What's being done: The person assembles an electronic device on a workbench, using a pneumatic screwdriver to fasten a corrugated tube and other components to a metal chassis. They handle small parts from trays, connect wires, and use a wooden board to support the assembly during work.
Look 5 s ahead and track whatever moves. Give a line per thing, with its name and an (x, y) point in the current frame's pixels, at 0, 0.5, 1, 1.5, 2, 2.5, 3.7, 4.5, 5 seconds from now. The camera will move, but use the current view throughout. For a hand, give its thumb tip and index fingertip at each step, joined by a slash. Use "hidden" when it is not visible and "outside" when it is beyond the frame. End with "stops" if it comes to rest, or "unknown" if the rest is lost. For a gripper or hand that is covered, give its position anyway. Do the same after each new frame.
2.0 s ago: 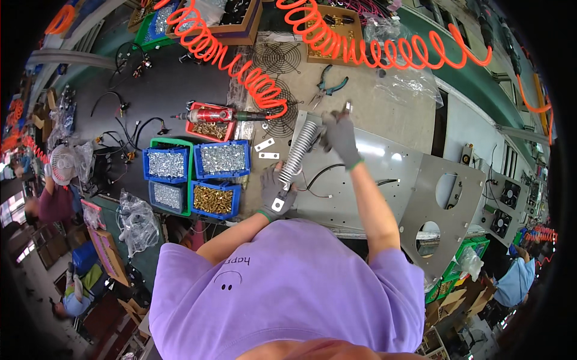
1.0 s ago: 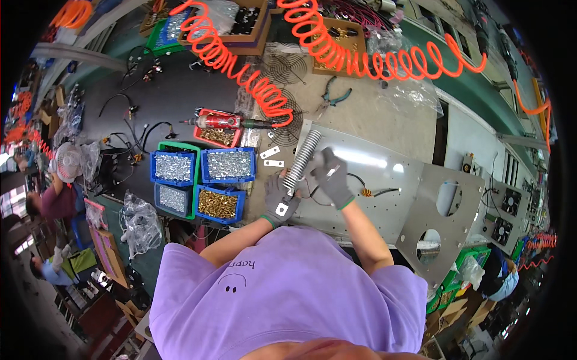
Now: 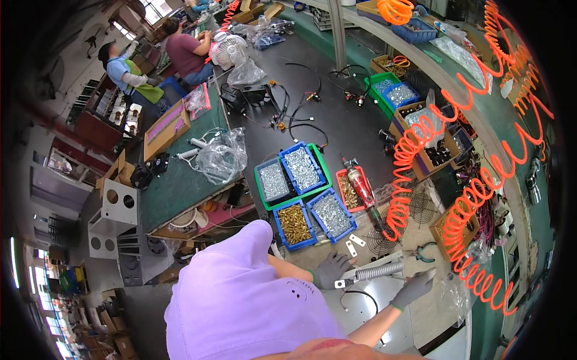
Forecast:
grey metal chassis with corrugated tube: (383, 326) (383, 326) (383, 326) (383, 326) (383, 326) (376, 345) (381, 338) (379, 331) (379, 332)
steel wrench with red marks: (426, 274) (406, 289) (416, 278) (428, 269) (432, 264) (441, 348) (467, 325) (438, 298) (437, 296)
left hand: (347, 283)/(353, 258) (353, 280)/(361, 258) (346, 280)/(354, 259) (339, 281)/(347, 257) (343, 278)/(353, 255) (385, 257)/(376, 263) (341, 254)/(342, 253) (338, 268)/(335, 260) (338, 267)/(335, 259)
right hand: (437, 268)/(421, 277) (425, 278)/(409, 286) (427, 273)/(411, 283) (425, 266)/(413, 273) (434, 256)/(420, 262) (445, 358)/(440, 347) (462, 347)/(465, 337) (433, 310)/(436, 307) (433, 299)/(434, 297)

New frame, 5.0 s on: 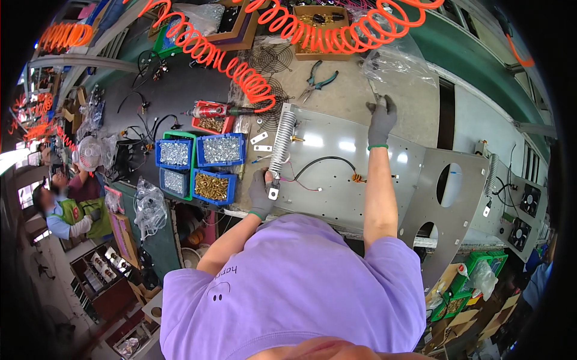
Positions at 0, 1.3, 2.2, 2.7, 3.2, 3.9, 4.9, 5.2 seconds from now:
grey metal chassis with corrugated tube: (362, 177) (273, 176) stops
steel wrench with red marks: (374, 91) (323, 89) hidden hidden (320, 114) stops
brass solenoid valve with black hose: (144, 108) (144, 108) (149, 106) (126, 123) (105, 263) (136, 256) (148, 257) (154, 254)
left hand: (270, 173)/(267, 170) (271, 181)/(266, 173) (163, 200)/(162, 198) (139, 180)/(136, 176) (114, 260)/(109, 239) (154, 248)/(139, 236) (146, 275)/(143, 273) (189, 305)/(194, 309)
right hand: (383, 97)/(384, 95) (325, 93)/(325, 85) (157, 105)/(152, 98) (133, 120)/(131, 109) (107, 252)/(107, 239) (143, 250)/(144, 241) (146, 241)/(151, 237) (153, 239)/(159, 236)

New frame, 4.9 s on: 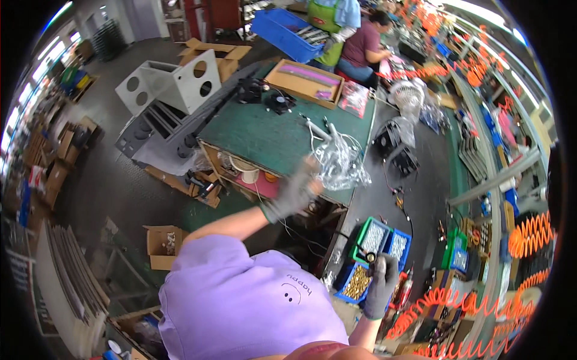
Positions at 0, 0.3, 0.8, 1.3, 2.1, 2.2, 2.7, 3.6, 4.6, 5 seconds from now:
brass solenoid valve with black hose: (371, 258) (363, 256) (354, 251) (353, 264) (349, 266) (350, 259) (357, 265) (351, 271) (351, 270) (356, 270)
left hand: (320, 183)/(315, 165) (199, 137)/(189, 137) (308, 202)/(312, 192) (350, 274)/(354, 260) (202, 145)/(198, 144) (267, 180)/(267, 177) (350, 275)/(357, 264) (346, 279)/(350, 264) (344, 278)/(349, 267) (349, 276)/(353, 265)
right hand: (382, 259)/(378, 259) (374, 258)/(369, 260) (364, 254)/(361, 252) (362, 269)/(363, 266) (360, 269)/(358, 271) (359, 263)/(357, 265) (364, 276)/(366, 270) (354, 279)/(358, 272) (357, 276)/(359, 269) (357, 278)/(357, 276)

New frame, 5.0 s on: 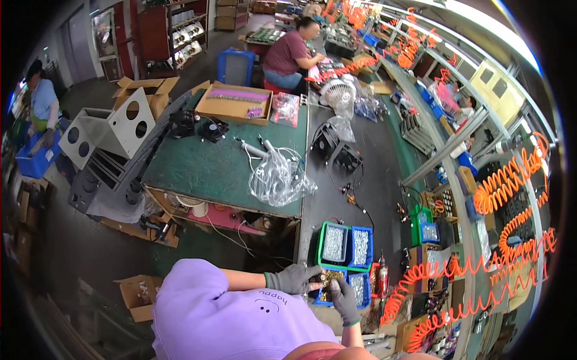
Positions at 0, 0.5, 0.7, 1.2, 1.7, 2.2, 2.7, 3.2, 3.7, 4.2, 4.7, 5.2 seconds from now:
brass solenoid valve with black hose: (324, 279) (318, 276) (319, 268) (358, 310) outside outside outside outside outside outside outside outside
left hand: (320, 285)/(321, 274) (317, 284)/(317, 274) (322, 278)/(321, 267) (337, 309)/(345, 292) (328, 257)/(330, 252) (358, 301)/(358, 300) (345, 324)/(345, 323) (337, 331)/(331, 329) (360, 309)/(359, 309) (357, 308)/(362, 303) (358, 307)/(362, 304) (367, 350)/(363, 350)
right hand: (328, 285)/(329, 282) (330, 285)/(331, 281) (352, 280)/(349, 275) (367, 309)/(357, 307) outside outside outside outside outside outside outside outside

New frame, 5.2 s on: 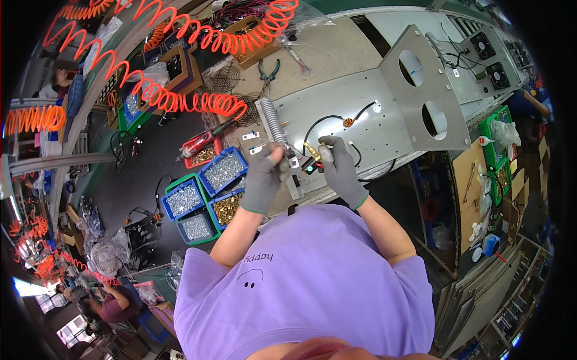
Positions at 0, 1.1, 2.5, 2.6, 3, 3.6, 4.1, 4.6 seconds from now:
brass solenoid valve with black hose: (312, 163) (321, 170) (355, 74) (358, 78) (364, 79) (371, 81) (377, 82) hidden
small brass fitting: (281, 155) (317, 155) (466, 86) (440, 79) (385, 84) (379, 88) stops
left hand: (277, 149)/(280, 149) (311, 149)/(320, 150) (358, 75)/(354, 72) (364, 78)/(359, 76) (370, 84)/(366, 80) (374, 88)/(370, 85) (382, 79)/(377, 78) (385, 76)/(380, 79)
right hand: (323, 148)/(324, 142) (335, 161)/(336, 150) (468, 90)/(464, 82) (441, 83)/(438, 77) (386, 83)/(384, 80) (382, 88)/(378, 87) stops

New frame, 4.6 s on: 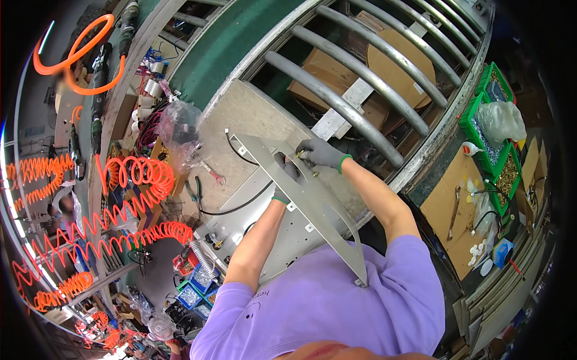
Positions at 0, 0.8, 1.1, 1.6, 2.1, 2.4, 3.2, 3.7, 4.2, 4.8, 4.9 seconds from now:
left hand: (292, 151)/(292, 153) (294, 154)/(296, 152) (294, 154)/(296, 151) (289, 155)/(289, 150) (286, 153)/(295, 149) (284, 154)/(301, 150) (276, 155)/(281, 150) (285, 139)/(288, 134) (240, 165)/(233, 156) (503, 274)/(509, 263) (501, 288)/(505, 284)
right hand: (302, 155)/(299, 154) (298, 153)/(302, 153) (295, 149)/(301, 157) (305, 138)/(305, 143) (304, 141)/(302, 136) (301, 158)/(299, 150) (290, 152)/(290, 148) (340, 166)/(339, 158) (463, 319)/(461, 313) (480, 314)/(476, 314) (482, 309)/(479, 310)

